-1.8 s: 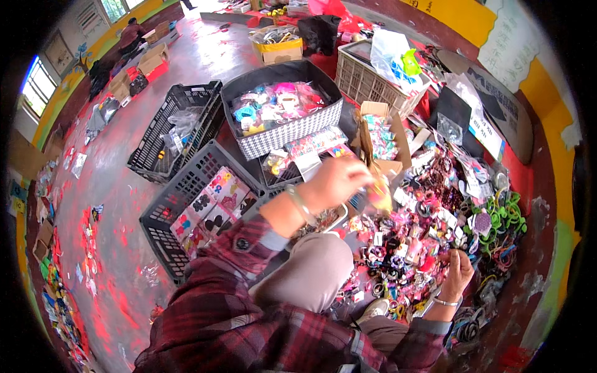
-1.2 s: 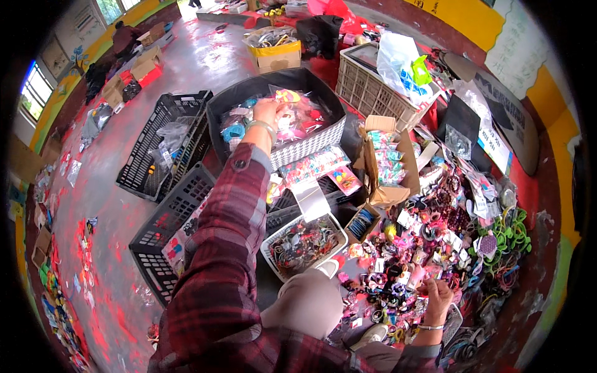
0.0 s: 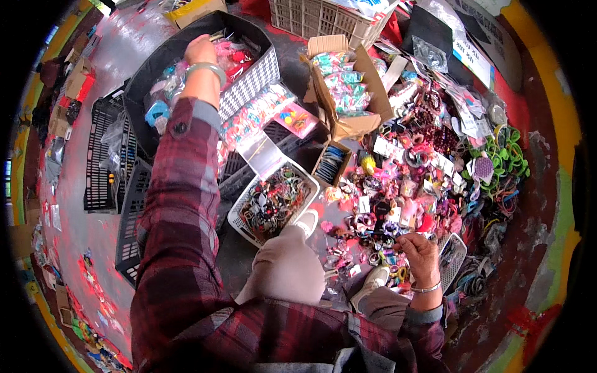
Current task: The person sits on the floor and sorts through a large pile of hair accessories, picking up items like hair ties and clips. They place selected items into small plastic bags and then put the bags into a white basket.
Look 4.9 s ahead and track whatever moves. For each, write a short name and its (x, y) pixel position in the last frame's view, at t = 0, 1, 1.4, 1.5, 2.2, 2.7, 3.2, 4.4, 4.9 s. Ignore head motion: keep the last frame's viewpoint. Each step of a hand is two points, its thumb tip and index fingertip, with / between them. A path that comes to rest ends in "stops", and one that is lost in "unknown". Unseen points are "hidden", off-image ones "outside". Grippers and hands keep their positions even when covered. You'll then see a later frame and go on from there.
brown fuzzy hair tie with navy bow: hidden hidden hidden hidden (333, 232) (428, 278) (452, 295) (453, 303) (441, 287)
left hand: (209, 42)/(210, 40) (324, 256)/(340, 245) (393, 228)/(395, 236) (389, 233)/(392, 240) (371, 248)/(377, 272) (425, 276)/(429, 270) (441, 294)/(448, 291) (450, 304)/(456, 291) (444, 284)/(448, 276)
right hand: (402, 241)/(398, 243) (476, 333)/(469, 333) (404, 249)/(404, 242) (374, 247)/(374, 240) (338, 227)/(338, 225) (437, 280)/(430, 270) (460, 300)/(458, 295) (468, 297)/(465, 292) (456, 288)/(454, 283)

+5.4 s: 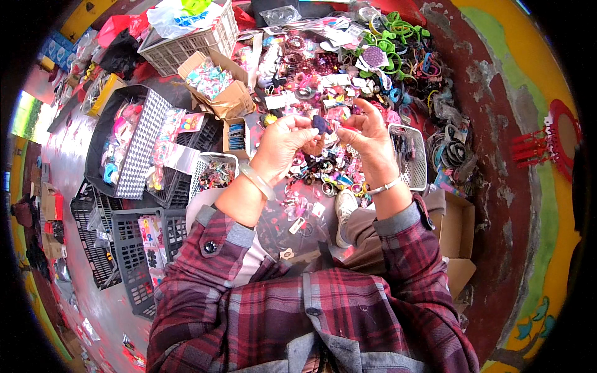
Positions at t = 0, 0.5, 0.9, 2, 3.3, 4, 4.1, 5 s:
brown fuzzy hair tie with navy bow: (317, 135) (321, 144) (327, 123) (324, 126) (333, 134) (329, 130) (331, 129) (328, 135)
left hand: (313, 129)/(315, 123) (320, 136)/(326, 128) (315, 127)/(323, 125) (326, 146)/(329, 125) (312, 125)/(323, 123) (286, 110)/(294, 109) (290, 111)/(297, 110) (326, 158)/(325, 142)
right hand: (340, 131)/(354, 99) (340, 137)/(333, 125) (338, 131)/(340, 125) (339, 135)/(328, 113) (351, 124)/(348, 113) (375, 110)/(365, 110) (374, 108)/(364, 107) (346, 126)/(340, 116)

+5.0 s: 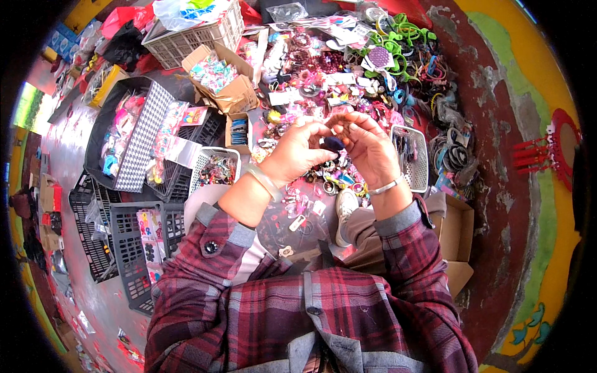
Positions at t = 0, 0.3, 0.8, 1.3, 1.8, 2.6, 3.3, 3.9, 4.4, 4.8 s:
brown fuzzy hair tie with navy bow: (336, 133) (335, 131) (327, 135) (336, 132) (332, 132) (317, 145) (299, 159) (297, 161) (239, 169) (212, 170)
left hand: (332, 156)/(332, 140) (331, 154)/(330, 140) (329, 148)/(327, 133) (325, 138)/(326, 127) (331, 138)/(332, 127) (204, 181)/(206, 181) (196, 164)/(199, 163) stops
right hand: (354, 125)/(349, 115) (355, 126)/(349, 114) (334, 142)/(332, 121) (342, 134)/(337, 120) (340, 140)/(335, 120) (320, 136)/(313, 132) (301, 148)/(295, 145) (300, 152)/(291, 150) (230, 155)/(231, 161) (205, 159)/(204, 162)

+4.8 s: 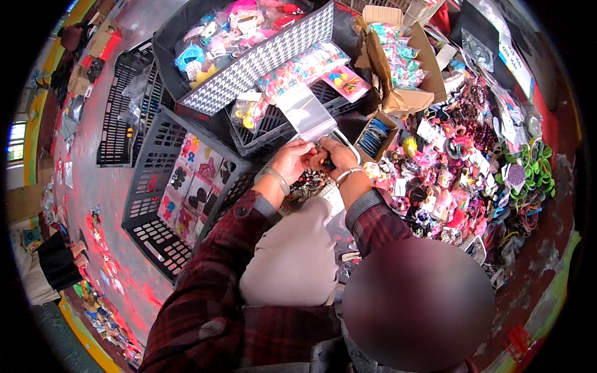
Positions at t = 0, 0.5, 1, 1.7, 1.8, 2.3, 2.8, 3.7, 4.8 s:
brown fuzzy hair tie with navy bow: (322, 159) (320, 153) (320, 156) (326, 158) (328, 158) (330, 158) (335, 159) (334, 161) (361, 198)
small empty clear plastic bag: (305, 112) (305, 112) (306, 112) (311, 111) (311, 112) (314, 112) (318, 111) (317, 114) (315, 106)
left hand: (309, 145)/(310, 144) (309, 142)/(314, 140) (305, 123)/(312, 123) (316, 132)/(323, 124) (321, 140)/(326, 131) (318, 136)/(319, 135) (319, 129)/(324, 135) (318, 130)/(321, 131) (311, 113)/(310, 116)
right hand: (323, 139)/(320, 143) (324, 135)/(322, 139) (321, 139)/(320, 144) (328, 138)/(325, 142) (329, 138)/(327, 140) (333, 139)/(330, 142) (336, 141)/(333, 142) (333, 144)/(331, 146) (358, 183)/(359, 186)

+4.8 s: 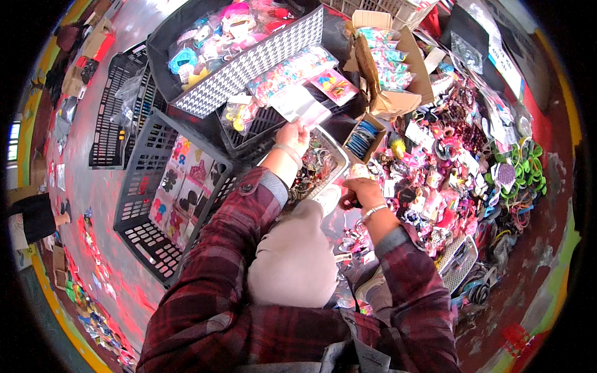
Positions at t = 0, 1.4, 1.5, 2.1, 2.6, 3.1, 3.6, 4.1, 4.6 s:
brown fuzzy hair tie with navy bow: (349, 199) (476, 328) (474, 327) (477, 318) (476, 314) (475, 310) (479, 308) (476, 301) (479, 302)
small empty clear plastic bag: (303, 109) (511, 289) (510, 283) (500, 277) (493, 290) (475, 289) (475, 289) (470, 290) (478, 287)
left hand: (299, 116)/(298, 119) (503, 289)/(506, 280) (503, 282)/(506, 273) (502, 247)/(506, 243) (497, 273)/(520, 240) (492, 275)/(487, 274) (489, 274)/(486, 273) (483, 284)/(486, 276) (490, 277)/(489, 273)
right hand: (346, 184)/(347, 187) (495, 314)/(491, 314) (493, 313)/(489, 313) (494, 303)/(489, 302) (488, 310)/(488, 308) (485, 297)/(481, 294) (494, 292)/(490, 288) (488, 286)/(487, 281) (495, 289)/(495, 281)

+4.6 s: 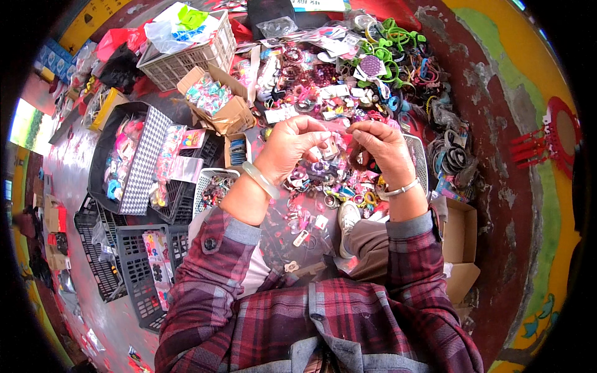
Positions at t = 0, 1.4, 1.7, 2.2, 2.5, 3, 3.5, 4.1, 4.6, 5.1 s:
brown fuzzy hair tie with navy bow: (360, 157) (352, 165) (350, 165) (351, 167) (353, 167) (355, 167) (354, 169) (366, 152) (346, 167) (361, 168)
small empty clear plastic bag: (332, 149) (330, 150) (329, 148) (331, 147) (332, 147) (330, 149) (328, 156) (324, 136) (325, 145) (330, 133)
left hand: (324, 133)/(326, 132) (333, 148)/(330, 144) (326, 147)/(328, 141) (322, 144)/(327, 141) (323, 141)/(332, 140) (322, 140)/(333, 138) (328, 149)/(332, 148) (315, 130)/(313, 131) (323, 132)/(321, 134) (314, 136)/(319, 131)
right hand: (357, 133)/(350, 130) (344, 146)/(341, 146) (342, 144)/(339, 144) (343, 145)/(340, 142) (344, 148)/(344, 146) (340, 145)/(342, 147) (341, 148)/(340, 149) (350, 142)/(350, 124) (333, 144)/(332, 137) (370, 116)/(346, 131)

